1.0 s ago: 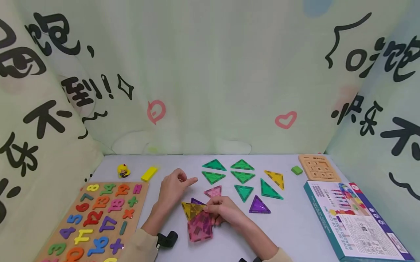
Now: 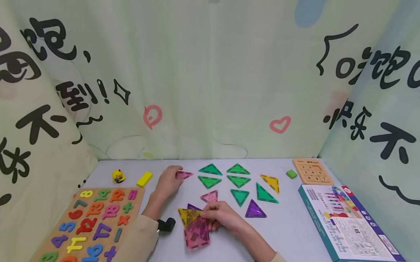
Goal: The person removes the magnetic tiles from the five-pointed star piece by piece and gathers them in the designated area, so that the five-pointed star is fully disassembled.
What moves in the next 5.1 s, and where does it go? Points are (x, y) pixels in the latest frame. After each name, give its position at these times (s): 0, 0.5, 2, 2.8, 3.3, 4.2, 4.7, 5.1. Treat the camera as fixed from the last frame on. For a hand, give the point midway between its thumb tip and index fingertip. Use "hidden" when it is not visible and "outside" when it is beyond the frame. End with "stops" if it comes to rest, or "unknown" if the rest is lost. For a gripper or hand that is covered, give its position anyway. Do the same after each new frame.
yellow triangular magnetic tile: (188, 216) (191, 218) (187, 192) (186, 188) stops
purple triangular magnetic tile: (194, 210) (195, 211) (194, 220) (194, 220) (194, 220) (191, 207) stops
left hand: (190, 173) (195, 202) (190, 192) (199, 207) (198, 211) (191, 202) (191, 207) (197, 224)

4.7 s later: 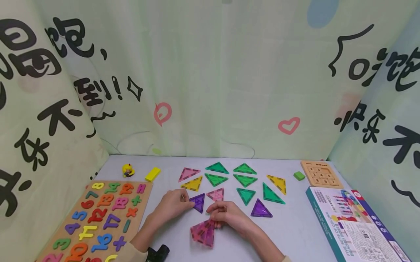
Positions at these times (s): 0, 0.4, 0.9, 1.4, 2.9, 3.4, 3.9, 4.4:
pink triangular magnetic tile: (199, 231) (198, 232) (200, 233) (198, 240) (161, 204) (164, 199) stops
pink triangular magnetic tile: (207, 241) (207, 240) (208, 240) (211, 248) (205, 240) (205, 239) (206, 229) (202, 231)
purple triangular magnetic tile: (209, 232) (207, 232) (208, 231) (208, 236) (202, 228) (203, 227) (205, 219) (204, 223)
left hand: (198, 203) (203, 219) (207, 228) (205, 225) (172, 197) (178, 195) (206, 222) (204, 223)

